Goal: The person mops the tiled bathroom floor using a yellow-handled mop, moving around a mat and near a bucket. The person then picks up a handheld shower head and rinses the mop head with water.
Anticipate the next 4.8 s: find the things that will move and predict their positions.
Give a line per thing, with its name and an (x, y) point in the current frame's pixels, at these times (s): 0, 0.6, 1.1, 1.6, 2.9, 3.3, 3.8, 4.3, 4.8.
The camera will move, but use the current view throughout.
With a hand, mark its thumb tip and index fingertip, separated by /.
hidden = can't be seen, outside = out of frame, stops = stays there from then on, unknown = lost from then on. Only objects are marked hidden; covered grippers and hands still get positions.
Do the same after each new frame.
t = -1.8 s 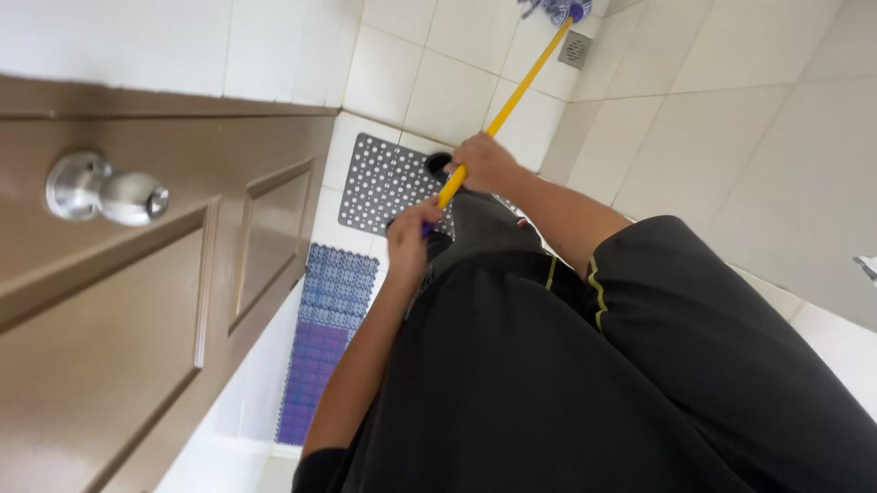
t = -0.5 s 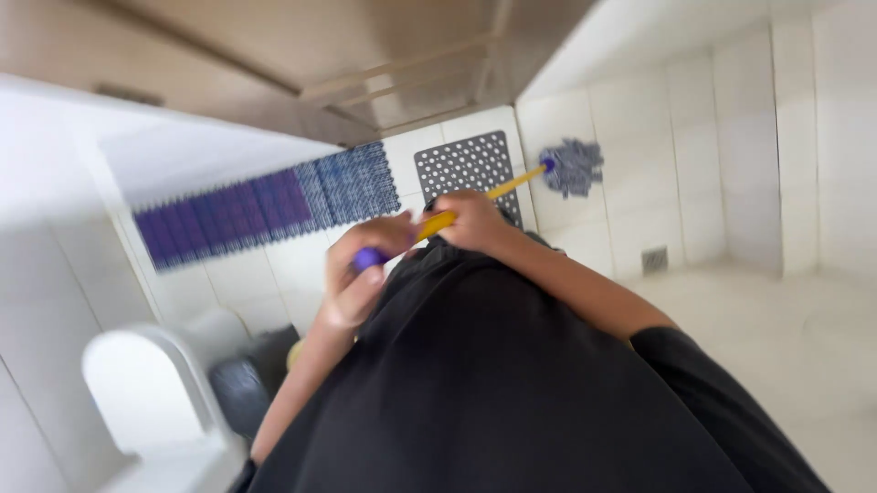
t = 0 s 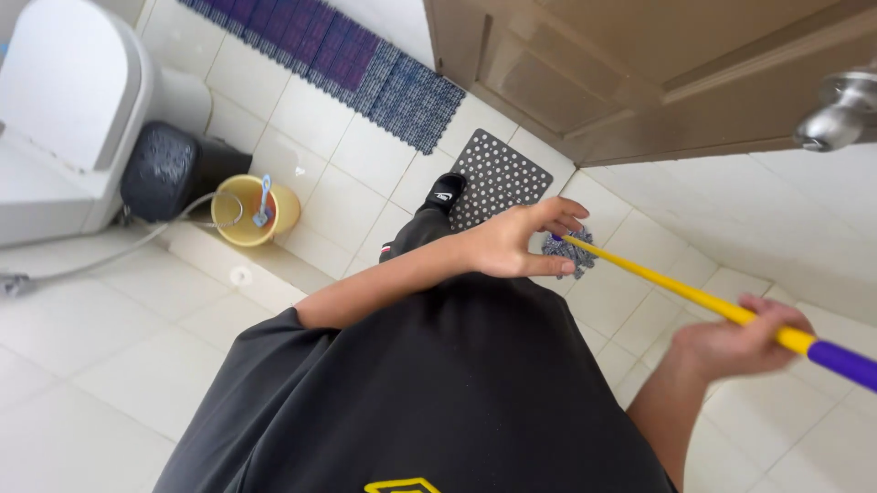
yellow-handled string mop: (658, 279) (500, 214) (353, 153) (336, 155) (489, 173) (467, 189) (400, 171) (252, 120) (274, 138)
left hand: (569, 270)/(585, 213) (562, 315)/(593, 237) (411, 168)/(411, 150) (425, 184)/(423, 162) (579, 207)/(579, 193) (578, 258)/(570, 246) (510, 232)/(509, 228) (290, 147)/(266, 112) (354, 173)/(333, 134)

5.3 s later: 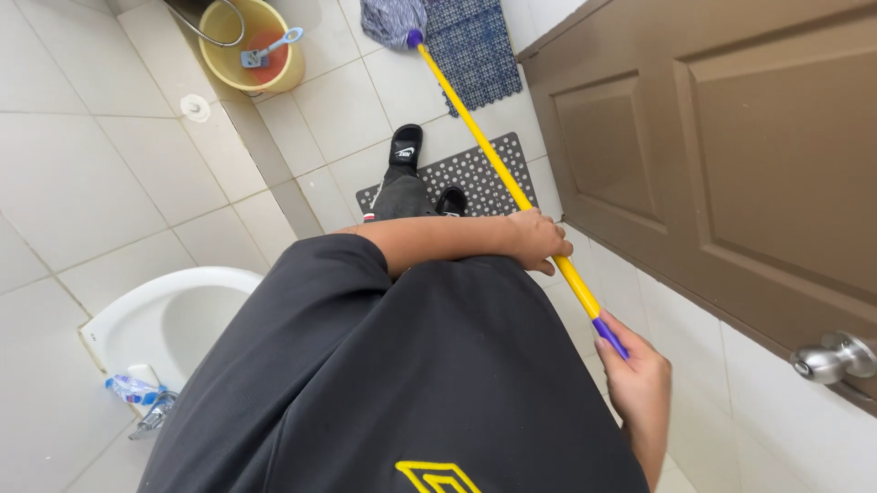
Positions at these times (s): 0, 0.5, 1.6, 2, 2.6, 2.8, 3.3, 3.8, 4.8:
yellow-handled string mop: (491, 153) (491, 145) outside (469, 106) (486, 141) (458, 124) (390, 163) (486, 140) (456, 152)
left hand: (548, 276)/(563, 256) (559, 255)/(561, 238) (455, 102)/(457, 80) (530, 197)/(536, 174) (572, 203)/(567, 193) (573, 168)/(564, 164) (493, 167)/(476, 165) (598, 151)/(563, 144) (546, 155)/(521, 157)
right hand: (598, 339)/(607, 312) (608, 306)/(619, 286) (481, 133)/(493, 112) (576, 248)/(582, 234) (732, 248)/(697, 234) (747, 181)/(711, 180) (586, 118)/(569, 130) (762, 202)/(718, 213) (644, 164)/(633, 166)

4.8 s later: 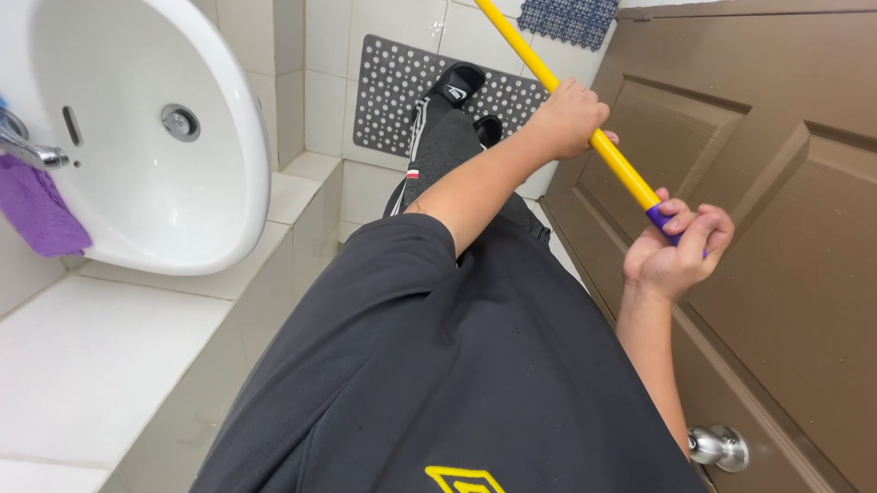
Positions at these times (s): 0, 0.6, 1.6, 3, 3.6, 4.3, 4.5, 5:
yellow-handled string mop: (540, 70) (521, 78) (580, 117) (626, 2) outside outside (584, 33) outside
left hand: (618, 140)/(589, 125) (603, 151)/(574, 135) (688, 189)/(660, 183) (590, 153)/(614, 122) (632, 96)/(651, 91) (586, 157)/(605, 148) (553, 191)/(568, 171) (548, 141)/(572, 101)
right hand: (719, 217)/(706, 212) (676, 231)/(669, 228) outside (667, 265)/(632, 266) (665, 211)/(681, 166) (584, 251)/(609, 217) (559, 251)/(580, 229) (563, 169)/(588, 147)

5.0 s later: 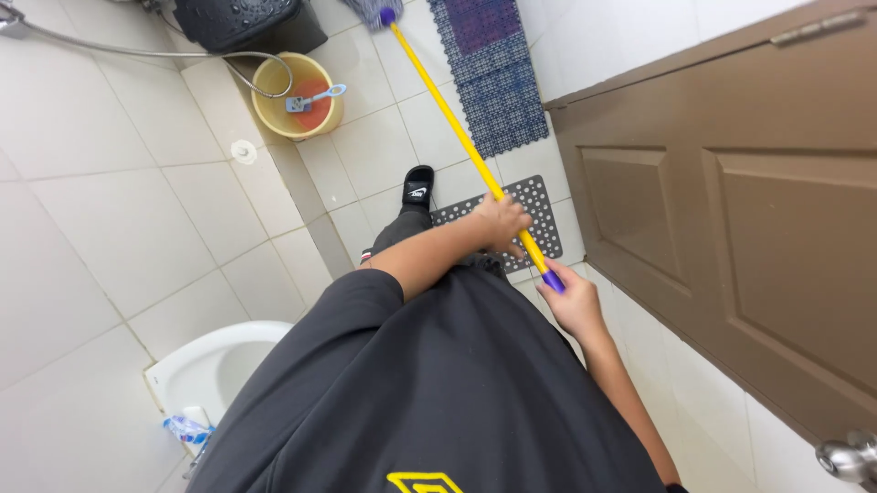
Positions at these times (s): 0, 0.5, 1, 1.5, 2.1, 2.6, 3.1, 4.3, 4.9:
yellow-handled string mop: (462, 137) (425, 84) (483, 139) (443, 45) (421, 36) outside (418, 23) outside (471, 103)
left hand: (521, 268)/(523, 230) (493, 201)/(498, 168) (556, 282)/(550, 257) (484, 182)/(488, 138) (478, 189)/(488, 167) outside (468, 169)/(479, 147) (426, 21)/(418, 0) (544, 243)/(536, 217)
right hand: (539, 285)/(548, 260) (500, 231)/(512, 206) (564, 318)/(577, 299) (488, 174)/(498, 152) (499, 192)/(497, 180) outside (491, 184)/(493, 170) (387, 55)/(400, 21) (609, 279)/(584, 266)

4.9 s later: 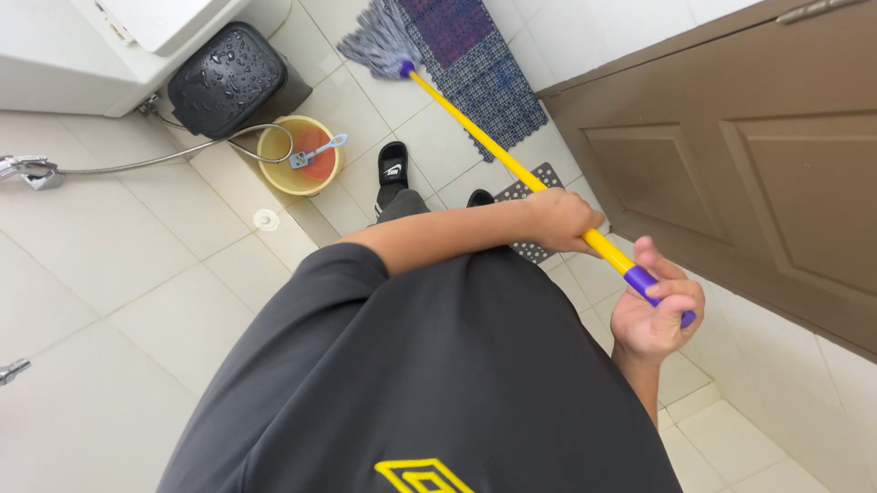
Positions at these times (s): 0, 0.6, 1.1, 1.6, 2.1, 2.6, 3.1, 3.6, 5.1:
yellow-handled string mop: (497, 152) (407, 87) (367, 17) (455, 106) (550, 187) (541, 189) (502, 191) (526, 223) (514, 193)
left hand: (599, 259)/(581, 234) (461, 179)/(462, 166) (419, 123)/(407, 61) (523, 182)/(525, 157) (603, 260)/(615, 235) (582, 258)/(607, 232) (562, 271)/(569, 247) (586, 258)/(575, 246) (544, 239)/(545, 215)
right hand: (688, 298)/(655, 285) (488, 220)/(488, 211) (411, 85)/(414, 82) (594, 215)/(574, 216) (703, 297)/(686, 304) (693, 304)/(681, 305) (641, 324)/(634, 329) (656, 372)/(641, 354) (593, 301)/(595, 298)

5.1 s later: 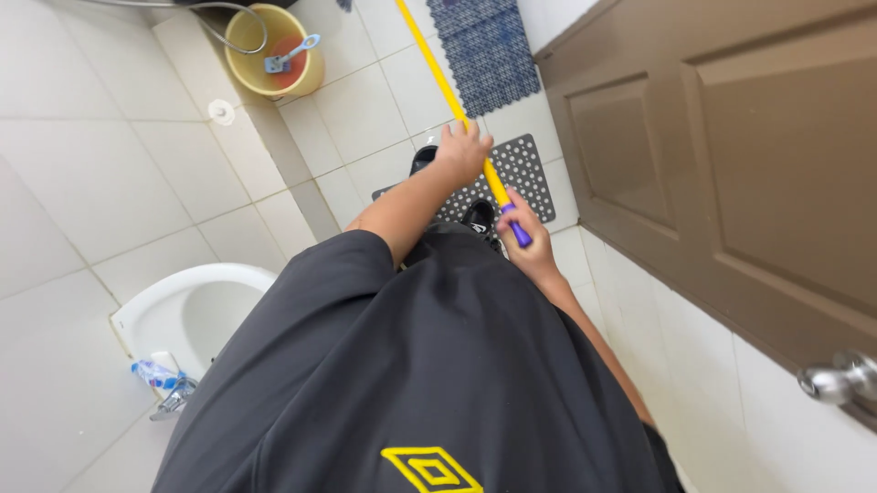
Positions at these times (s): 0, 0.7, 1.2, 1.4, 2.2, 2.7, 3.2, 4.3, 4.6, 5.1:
yellow-handled string mop: (447, 92) (434, 78) (500, 195) (500, 188) outside outside outside (382, 143) (390, 137) outside
left hand: (477, 165)/(485, 140) (488, 172)/(498, 131) (555, 321)/(558, 305) (552, 313)/(556, 299) (408, 71)/(403, 57) outside outside (396, 338)/(401, 335) (406, 342)/(422, 330) (372, 46)/(379, 54)
right hand: (500, 225)/(503, 223) (496, 200)/(500, 198) (597, 367)/(588, 352) (594, 356)/(590, 335) (376, 115)/(382, 87) outside outside (427, 241)/(419, 228) (430, 235)/(423, 227) (366, 66)/(366, 50)

